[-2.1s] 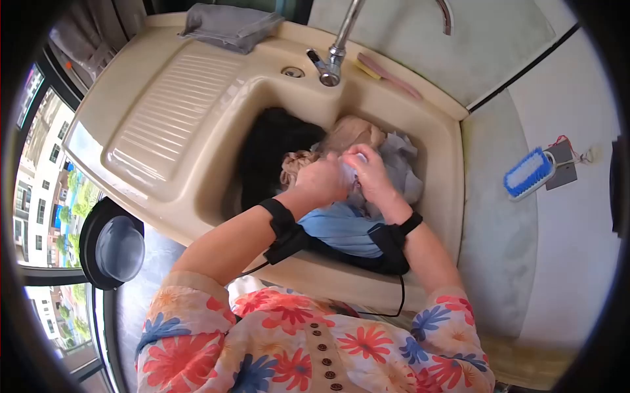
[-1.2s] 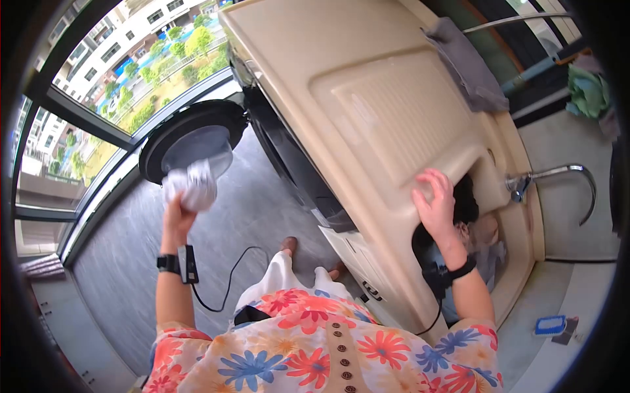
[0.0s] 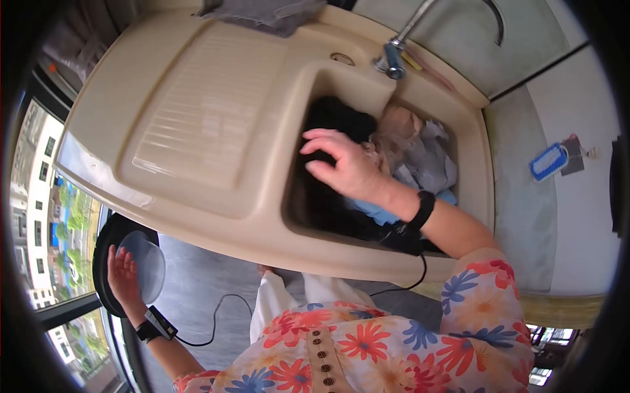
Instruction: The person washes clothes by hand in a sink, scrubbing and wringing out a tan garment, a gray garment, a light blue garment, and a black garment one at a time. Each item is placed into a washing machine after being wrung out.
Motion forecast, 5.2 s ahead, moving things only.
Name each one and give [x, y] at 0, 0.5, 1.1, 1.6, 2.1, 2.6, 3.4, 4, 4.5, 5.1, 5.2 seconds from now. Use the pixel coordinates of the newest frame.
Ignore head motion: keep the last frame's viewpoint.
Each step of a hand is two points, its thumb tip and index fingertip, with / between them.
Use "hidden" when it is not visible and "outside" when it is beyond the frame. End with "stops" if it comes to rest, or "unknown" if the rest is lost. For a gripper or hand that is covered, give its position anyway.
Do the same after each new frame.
tan garment: [394, 136] [390, 151] [404, 152] [395, 151] [394, 151] [428, 74] [405, 140] [417, 144] [404, 150] [431, 135] [446, 124]
left hand: [110, 258]/[113, 245] [269, 144]/[273, 116] [428, 173]/[418, 148] [377, 144]/[372, 130] [394, 173]/[391, 155] [527, 47]/[514, 37] [376, 127]/[363, 117] [417, 129]/[402, 130] [408, 133]/[394, 126] [406, 171]/[397, 161] [409, 173]/[401, 164]
right hand: [315, 166]/[311, 151] [408, 160]/[406, 150] [419, 163]/[415, 151] [424, 156]/[430, 134] [407, 173]/[402, 154] [424, 156]/[423, 115] [445, 143]/[444, 139] [444, 135]/[440, 117] [430, 149]/[428, 136] [467, 124]/[462, 115] [494, 111]/[490, 98]

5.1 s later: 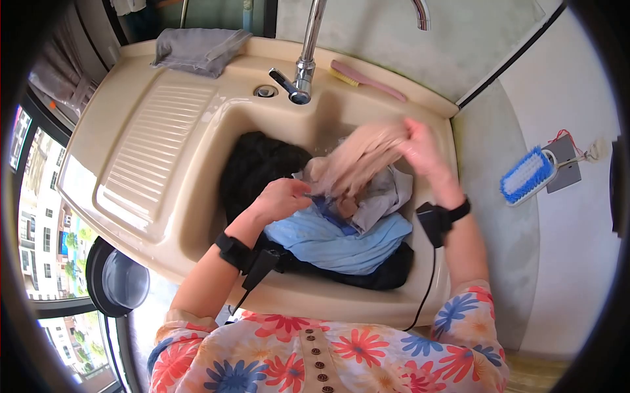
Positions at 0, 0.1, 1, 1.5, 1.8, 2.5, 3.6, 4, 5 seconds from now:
tan garment: [359, 159] [365, 145] [332, 166] [342, 171] [355, 156] [360, 173] [337, 198] [344, 192] [323, 199]
left hand: [308, 204]/[306, 192] [309, 207]/[308, 196] [310, 155]/[320, 167] [300, 174]/[302, 165] [305, 182]/[307, 177] [308, 168]/[327, 165] [351, 236]/[320, 197] [326, 188]/[351, 184] [333, 235]/[306, 185]
right hand: [389, 142]/[386, 131] [413, 118]/[408, 102] [335, 181]/[334, 164] [369, 189]/[371, 178] [382, 127]/[378, 105] [427, 138]/[415, 119] [333, 177]/[328, 176] [395, 164]/[362, 155] [347, 180]/[334, 171]

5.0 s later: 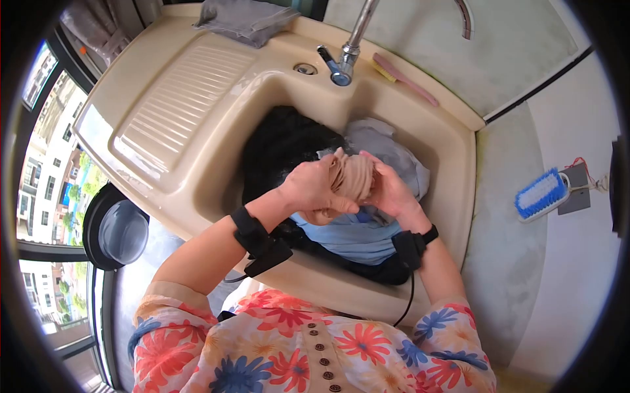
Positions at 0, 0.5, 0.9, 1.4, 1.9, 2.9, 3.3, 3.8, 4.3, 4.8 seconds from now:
tan garment: [348, 178] [236, 158] [86, 197] [185, 295] hidden hidden hidden hidden hidden hidden
gray garment: [389, 152] [389, 152] [389, 152] hidden hidden [382, 167] [391, 168] [394, 172] [430, 154] [383, 159]
left hand: [355, 213]/[334, 161] [216, 144]/[232, 114] [69, 209]/[74, 200] [171, 294]/[175, 290] [153, 205]/[161, 202] [175, 112]/[183, 99] [339, 165]/[343, 158] [368, 176]/[384, 150] [379, 181]/[374, 175] [377, 170]/[375, 174]
right hand: [375, 164]/[363, 155] [284, 147]/[283, 131] [139, 162]/[139, 139] [164, 169]/[156, 148] [166, 170]/[161, 148] [384, 205]/[383, 193] [379, 186]/[376, 160] [413, 172]/[406, 161] [495, 124]/[494, 108] [367, 208]/[363, 193]

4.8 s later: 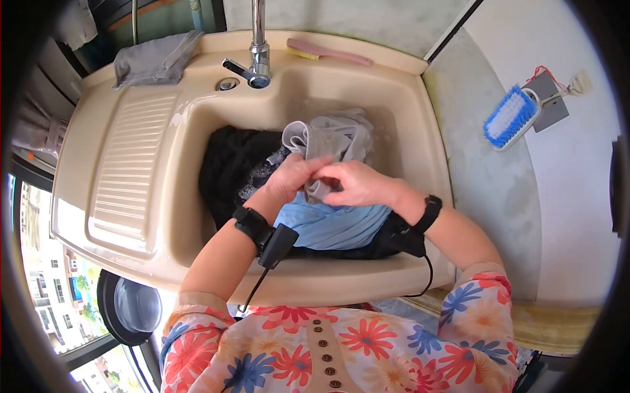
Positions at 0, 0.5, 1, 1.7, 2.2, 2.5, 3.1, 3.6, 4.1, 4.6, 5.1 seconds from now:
gray garment: [327, 145] [326, 164] [322, 161] [338, 120] [327, 144] [309, 158] [114, 168] [238, 190] [228, 212] [230, 200] [222, 201]
left hand: [326, 158]/[328, 160] [311, 186]/[306, 177] [328, 190]/[323, 176] [272, 184]/[276, 178] [270, 189]/[273, 181] [269, 191]/[270, 179] [313, 190]/[250, 115] [225, 131]/[227, 121] [278, 162]/[272, 124] [287, 211]/[251, 153] [282, 216]/[251, 147]
right hand: [329, 200]/[320, 186] [338, 190]/[329, 161] [330, 191]/[327, 154] [415, 75]/[414, 40] [341, 174]/[335, 156] [348, 144]/[340, 121] unknown

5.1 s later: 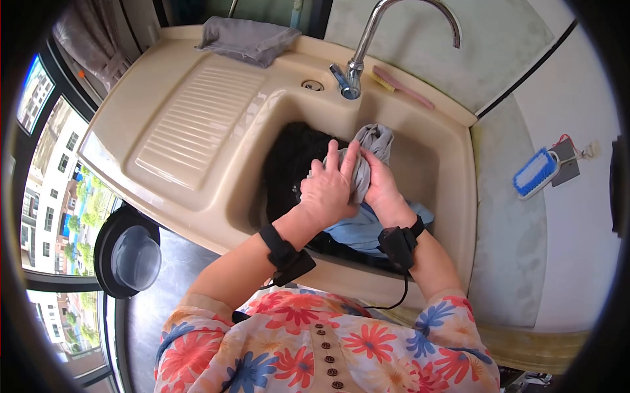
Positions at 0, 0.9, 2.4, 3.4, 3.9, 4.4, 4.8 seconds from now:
gray garment: [366, 157] [344, 168] [340, 140] [339, 181] [184, 125] [138, 284] [196, 300]
left hand: [351, 206]/[348, 140] [324, 146]/[344, 144] [307, 144]/[303, 116] [319, 176]/[334, 161] [156, 157]/[146, 135] [144, 294]/[141, 290] [194, 299]/[196, 298]
right hand: [359, 148]/[353, 147] [389, 171]/[367, 175] [375, 137]/[357, 137] [339, 164]/[330, 178] [308, 170]/[307, 158] [209, 158]/[203, 146] [209, 163]/[202, 151]

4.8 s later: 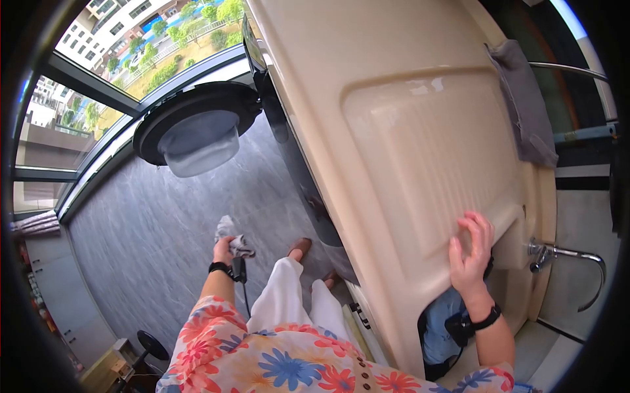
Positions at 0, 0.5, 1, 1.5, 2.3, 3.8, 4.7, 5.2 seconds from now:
light blue garment: [441, 329] [441, 329] [441, 329] [445, 323] [477, 314] [487, 310] [494, 316] [516, 346]
left hand: [233, 236]/[235, 236] [264, 188]/[266, 182] [247, 160]/[247, 147] [513, 283]/[521, 261] [471, 320]/[482, 309] [484, 302]/[481, 297] [516, 319]/[513, 300] [512, 361]/[530, 334]
right hand: [456, 242]/[463, 223] [457, 243]/[463, 224] [460, 242]/[466, 230] [434, 354]/[455, 329] [464, 335]/[483, 318] [499, 325]/[501, 319] [495, 321]/[505, 312] [535, 342]/[541, 334]

